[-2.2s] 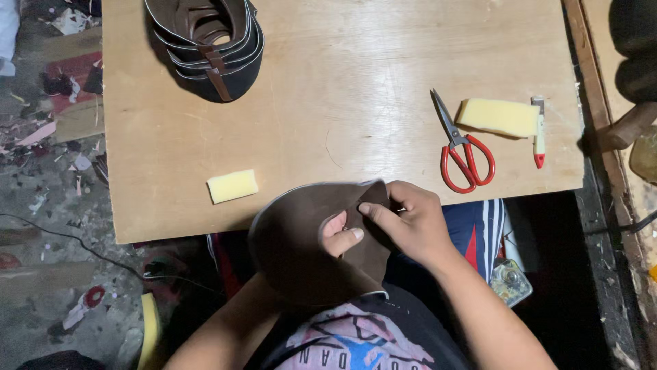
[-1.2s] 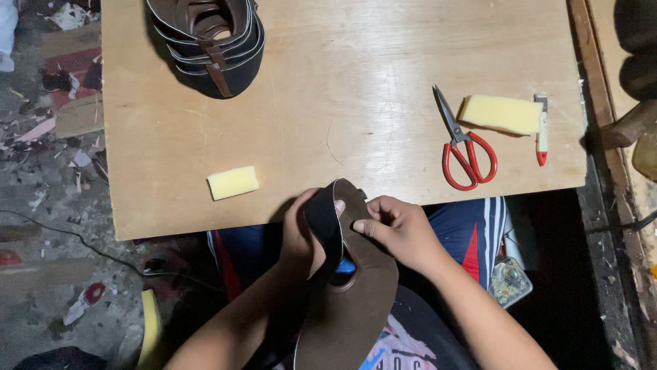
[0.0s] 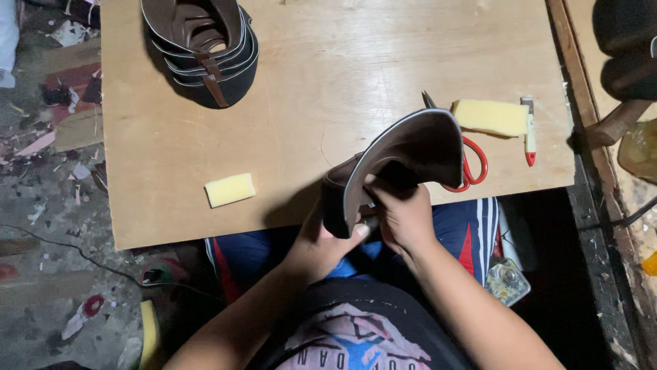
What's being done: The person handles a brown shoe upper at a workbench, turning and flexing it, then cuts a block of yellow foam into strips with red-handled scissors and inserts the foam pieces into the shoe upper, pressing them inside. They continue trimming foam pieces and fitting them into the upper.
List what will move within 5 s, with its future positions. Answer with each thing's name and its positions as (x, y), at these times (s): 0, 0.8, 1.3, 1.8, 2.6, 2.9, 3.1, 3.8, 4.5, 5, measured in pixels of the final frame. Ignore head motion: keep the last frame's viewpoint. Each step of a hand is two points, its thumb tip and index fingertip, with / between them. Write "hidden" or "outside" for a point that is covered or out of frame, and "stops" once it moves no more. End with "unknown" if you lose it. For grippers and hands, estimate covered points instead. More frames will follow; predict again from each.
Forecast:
brown and black shoe upper: (390, 159) (354, 117) (326, 141) (346, 148) (365, 149) (275, 23) outside outside stops
brown and black shoe upper: hidden hidden hidden hidden outside outside outside outside outside (481, 44)
left hand: (364, 221)/(357, 186) (330, 176)/(327, 176) (335, 213)/(340, 198) (367, 258)/(367, 228) (362, 213)/(333, 178) (236, 68)/(213, 48) outside (311, 144)/(305, 128) (311, 141)/(301, 137) (340, 161)/(341, 157)
right hand: (371, 184)/(375, 173) (362, 182)/(366, 168) (385, 177)/(376, 165) (414, 229)/(381, 225) (367, 233)/(358, 216) (396, 213)/(407, 185) (409, 231)/(417, 208) (453, 163)/(462, 145) outside (469, 127)/(474, 113)

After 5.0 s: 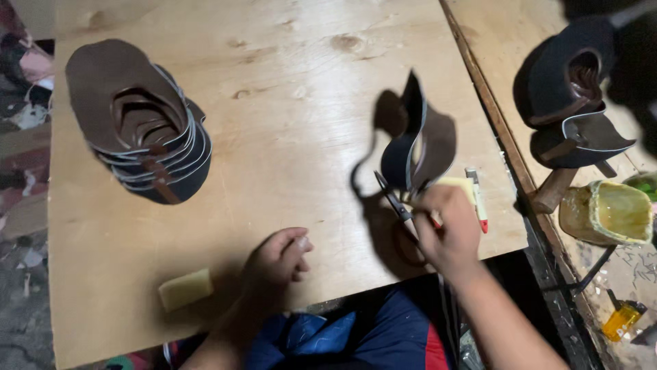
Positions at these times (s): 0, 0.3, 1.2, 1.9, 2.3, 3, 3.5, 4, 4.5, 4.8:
brown and black shoe upper: (416, 139) (310, 240) (330, 250) (318, 243) (294, 230) (311, 248) (185, 240) (311, 214) (324, 302) (342, 338)
red-handled scissors: (407, 218) (407, 218) (407, 218) (407, 218) (407, 218) (407, 216) (358, 327) (361, 304) (374, 349) (329, 292)
left hand: (302, 242)/(305, 234) (308, 272)/(310, 262) (316, 317)/(305, 276) (300, 301)/(300, 278) (305, 295)/(297, 270) (282, 280)/(263, 251) (273, 277)/(253, 246) (282, 276)/(257, 250) (289, 276)/(255, 276) (273, 269)/(263, 278)
right hand: (418, 208)/(419, 200) (345, 320)/(348, 311) (321, 322)/(325, 321) (311, 299)/(315, 288) (328, 291)/(329, 278) (412, 238)/(421, 225) (362, 369)/(357, 325) (362, 331)/(354, 310) (351, 354)/(356, 362) (375, 347)/(367, 317)

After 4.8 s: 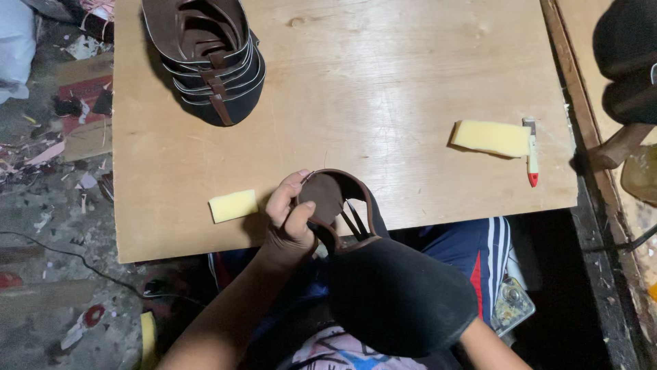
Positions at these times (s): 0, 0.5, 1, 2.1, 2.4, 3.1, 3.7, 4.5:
brown and black shoe upper: (380, 262) (374, 267) (367, 273) (307, 171) (364, 221) (370, 229) (369, 238) (319, 117)
red-handled scissors: (361, 231) (370, 256) (369, 255) (376, 257) (388, 270) (411, 298) (413, 302) (399, 255)
left hand: (315, 197)/(308, 200) (321, 208)/(310, 213) (322, 212)/(303, 215) (330, 204)/(319, 189) (324, 219)/(319, 203) (320, 220)/(317, 207) (322, 225)/(314, 211) (328, 166)/(317, 147)
right hand: (401, 286)/(395, 260) (385, 283)/(373, 267) (387, 284)/(376, 273) (379, 277)/(374, 272) (381, 287)/(387, 290) (388, 294)/(390, 295) (394, 291)/(395, 300) (400, 273)/(394, 270)

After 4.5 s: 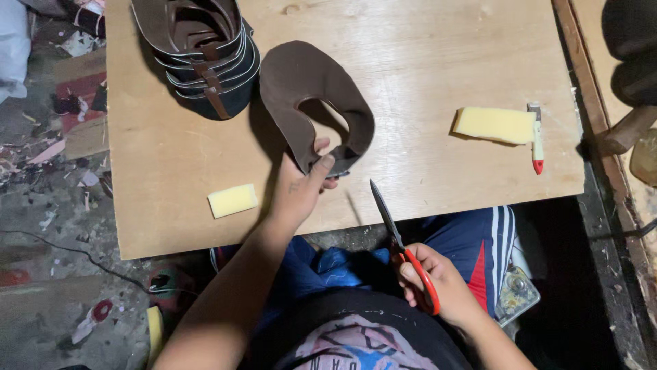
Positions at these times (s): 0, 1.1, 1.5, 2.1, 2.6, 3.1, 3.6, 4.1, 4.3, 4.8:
red-handled scissors: (401, 247) (398, 240) (416, 228) (419, 218) (424, 221) (420, 221) (415, 220) (424, 214) (411, 219) (380, 240)
small yellow foam block: (232, 200) (328, 194) (370, 211) (376, 227) (382, 225) (375, 231) (368, 228) (364, 226) (346, 209) (349, 185)
left hand: (328, 158)/(316, 139) (322, 199)/(332, 180) (354, 221)/(371, 205) (368, 240)/(371, 217) (348, 231)/(360, 202) (363, 238)/(362, 221) (352, 240)/(374, 224) (353, 223)/(350, 207) (346, 223)/(349, 200) (354, 201)/(351, 175)
right hand: (403, 265)/(396, 262) (389, 266)/(391, 250) (412, 246)/(389, 236) (384, 245)/(398, 215) (390, 248)/(391, 222) (385, 251)/(398, 217) (398, 241)/(388, 227) (394, 241)/(400, 215) (392, 243)/(392, 223) (367, 266)/(373, 236)

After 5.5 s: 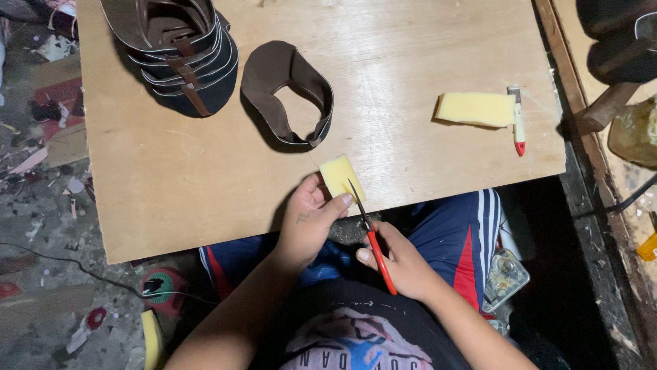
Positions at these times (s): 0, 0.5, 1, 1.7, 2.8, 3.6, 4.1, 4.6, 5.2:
red-handled scissors: (370, 230) (370, 228) (372, 226) (376, 205) (386, 216) (387, 212) (373, 225) stops
small yellow foam block: (342, 180) (341, 179) (343, 174) (356, 174) (340, 195) (348, 181) (347, 176) (346, 178) (351, 183)
left hand: (347, 195)/(342, 171) (347, 192)/(345, 173) (335, 179)/(322, 156) (352, 176)/(344, 156) (323, 190)/(347, 179) (345, 192)/(326, 157) (345, 186)/(333, 152) (345, 186)/(332, 153) (345, 190)/(338, 160)
right hand: (358, 255)/(363, 228) (365, 247)/(365, 241) (366, 245)/(367, 240) (371, 221)/(370, 226) (377, 231)/(373, 230) (377, 232)/(373, 216) (362, 251)/(364, 224) (367, 245)/(367, 237) (365, 245)/(366, 234)

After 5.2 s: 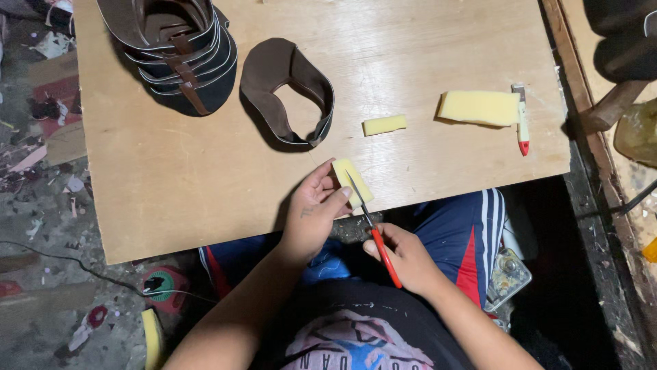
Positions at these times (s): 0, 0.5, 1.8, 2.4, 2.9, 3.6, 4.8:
red-handled scissors: (373, 226) (373, 217) (434, 195) (453, 182) (452, 182) (417, 204) (381, 224)
left hand: (346, 190)/(339, 159) (355, 190)/(359, 167) (346, 201)/(346, 183) (341, 198)/(345, 182) (342, 198)/(348, 185) (346, 193)/(347, 177) (351, 192)/(353, 172)
right hand: (366, 245)/(367, 234) (368, 233)/(370, 238) (431, 216)/(451, 197) (453, 205)/(472, 186) (452, 207)/(469, 185) (415, 229)/(424, 207) (378, 250)/(375, 234)

